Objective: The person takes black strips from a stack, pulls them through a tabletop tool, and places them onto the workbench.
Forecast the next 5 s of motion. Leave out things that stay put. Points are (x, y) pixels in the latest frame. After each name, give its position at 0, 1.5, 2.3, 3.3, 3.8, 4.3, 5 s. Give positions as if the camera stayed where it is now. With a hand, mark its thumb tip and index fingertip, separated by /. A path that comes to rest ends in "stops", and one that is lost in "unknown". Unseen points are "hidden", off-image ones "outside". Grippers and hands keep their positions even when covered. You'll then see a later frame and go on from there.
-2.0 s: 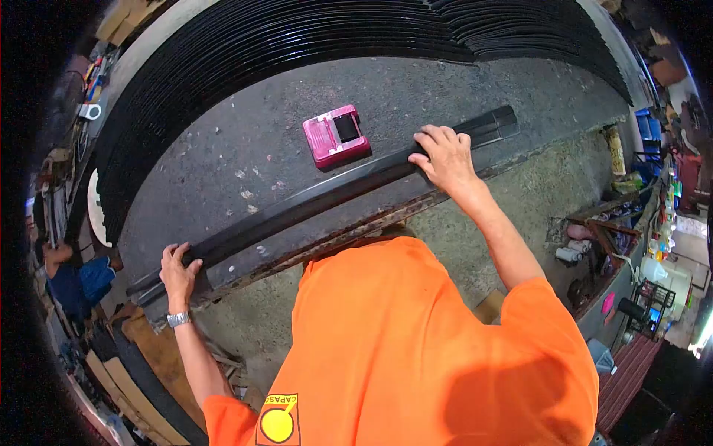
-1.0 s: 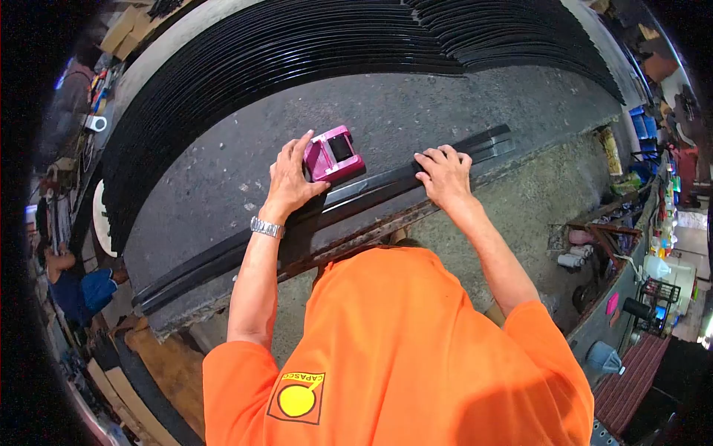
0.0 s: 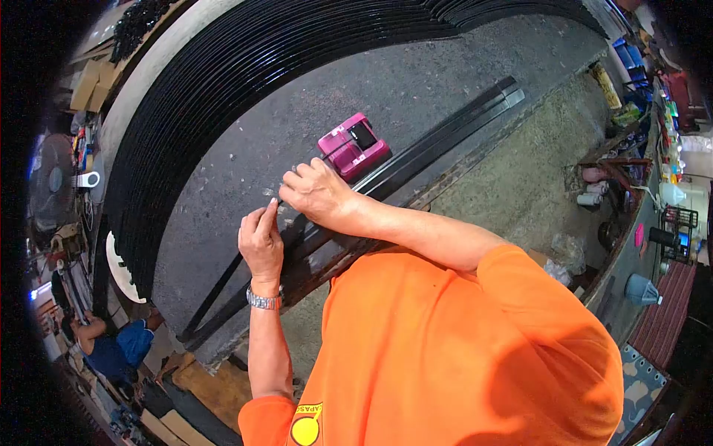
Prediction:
long black strip: (275, 207) (395, 111) (491, 106) (549, 97) (276, 149) (195, 260) (272, 188)
left hand: (272, 216)/(275, 202) (347, 146)/(341, 141) (359, 133)/(348, 134) (424, 98)/(415, 96) (115, 359)/(109, 360) (160, 444)/outside (171, 388)/(170, 394)
right hand: (297, 198)/(296, 196) (554, 80)/(555, 77) (640, 124)/(642, 120) (679, 189)/(683, 188) (492, 102)/(493, 100) (294, 180)/(289, 177) (432, 98)/(435, 95)

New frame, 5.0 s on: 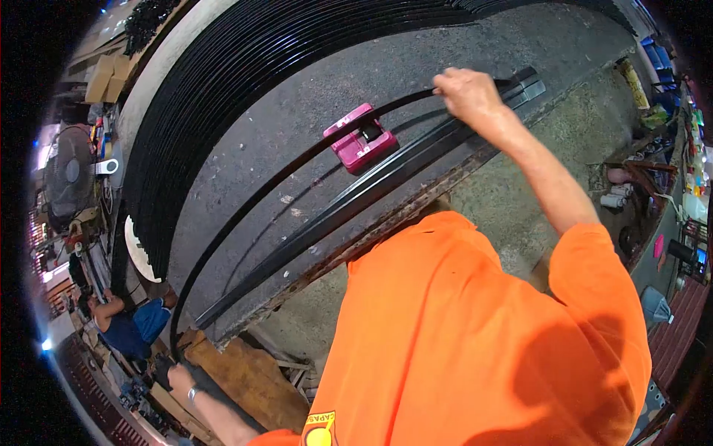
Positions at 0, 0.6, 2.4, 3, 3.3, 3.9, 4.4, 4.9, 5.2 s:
long black strip: (278, 178) (355, 118) hidden (313, 134) (289, 107) (296, 128) stops
left hand: (179, 364)/(178, 369) (228, 286)/(223, 291) unknown
right hand: (441, 89)/(443, 86) (581, 74)/(584, 71) unknown

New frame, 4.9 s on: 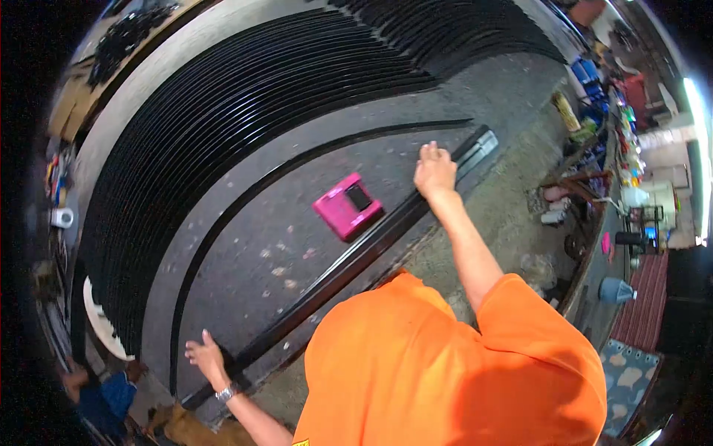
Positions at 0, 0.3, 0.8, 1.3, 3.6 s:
left hand: (204, 331)/(185, 345) (202, 333)/(184, 345) (176, 351)/(157, 340) (178, 363)/(168, 354) unknown
right hand: (421, 163)/(426, 146) (421, 164)/(428, 146) (442, 127)/(435, 111) (445, 129)/(437, 121) unknown

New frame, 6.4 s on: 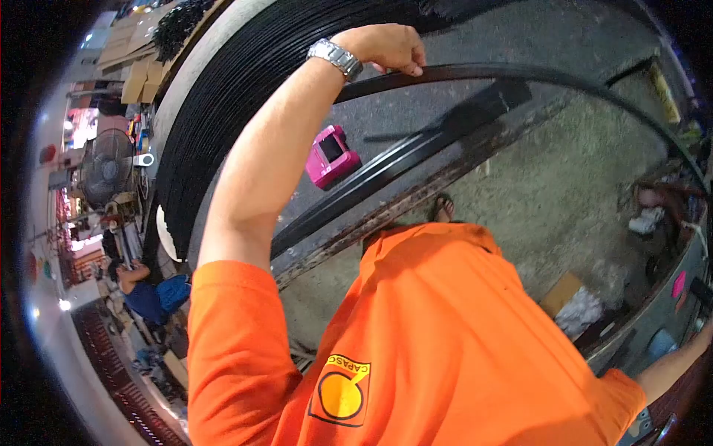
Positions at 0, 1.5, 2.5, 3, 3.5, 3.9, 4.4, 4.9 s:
long black strip: (568, 80) (284, 142) (303, 117) (295, 121) (280, 116) (296, 123) (295, 121) (290, 127)
left hand: (413, 71)/(412, 64) (165, 237)/(165, 235) (151, 247)/(151, 244) (152, 250)/(151, 246) (151, 249)/(152, 247) (155, 253)/(156, 250) (210, 264)/(213, 261) (209, 247)/(198, 240)

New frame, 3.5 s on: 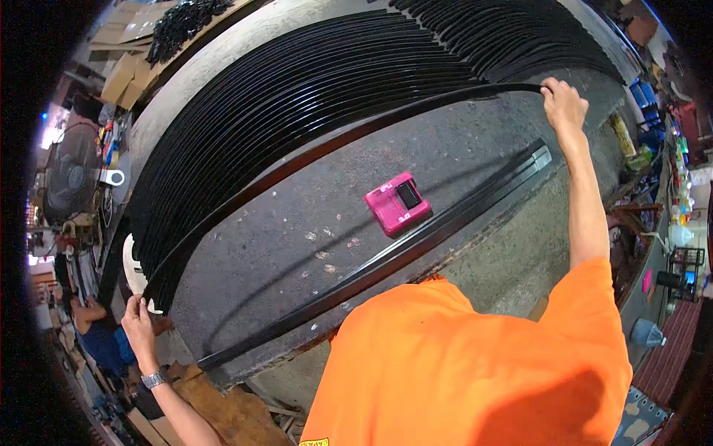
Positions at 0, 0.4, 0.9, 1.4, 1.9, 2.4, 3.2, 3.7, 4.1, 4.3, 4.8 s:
long black strip: (323, 151) (331, 162) (317, 161) (317, 168) (317, 156) (314, 151) (283, 153) stops
left hand: (140, 300)/(140, 297) (137, 302)/(136, 299) (208, 321)/(211, 317) (215, 301)/(199, 291) (196, 265)/(192, 261) (195, 261)/(190, 255) (238, 294)/(223, 289) (221, 305)/(208, 300) (185, 328)/(176, 328) (185, 329)/(178, 328) (224, 327)/(208, 322)
right hand: (543, 87)/(544, 84) (516, 69)/(515, 61) (482, 129)/(482, 124) (472, 131)/(465, 114) (461, 105)/(458, 100) (459, 107)/(454, 97) (450, 145)/(448, 126) (373, 178)/(364, 157) (300, 268)/(291, 246) (299, 269)/(292, 246) (310, 304)/(300, 285)

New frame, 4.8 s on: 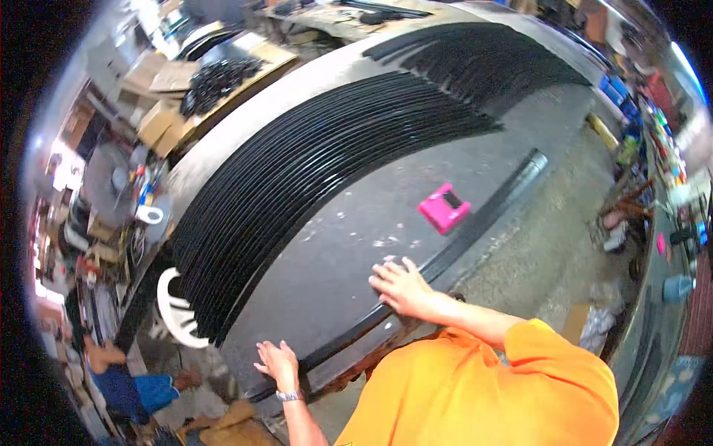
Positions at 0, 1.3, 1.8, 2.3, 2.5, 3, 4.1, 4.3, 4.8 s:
long black strip: hidden (420, 274) (391, 262) (400, 243) (413, 228) (461, 193) (525, 171) (539, 168) (566, 146)
left hand: (285, 344)/(266, 342) (330, 344)/(313, 333) (382, 273)/(386, 255) (396, 251)/(401, 236) (415, 233)/(421, 217) (446, 210)/(450, 193) (455, 201)/(451, 194) (454, 198)/(450, 192) (489, 172)/(488, 169)
right hand: (386, 297)/(377, 278) (488, 230)/(486, 224) (415, 242)/(416, 238) (433, 224)/(432, 222) (452, 206)/(451, 203) (511, 162)/(509, 161) (605, 144)/(606, 142) (623, 146)/(623, 143) (659, 155)/(661, 150)

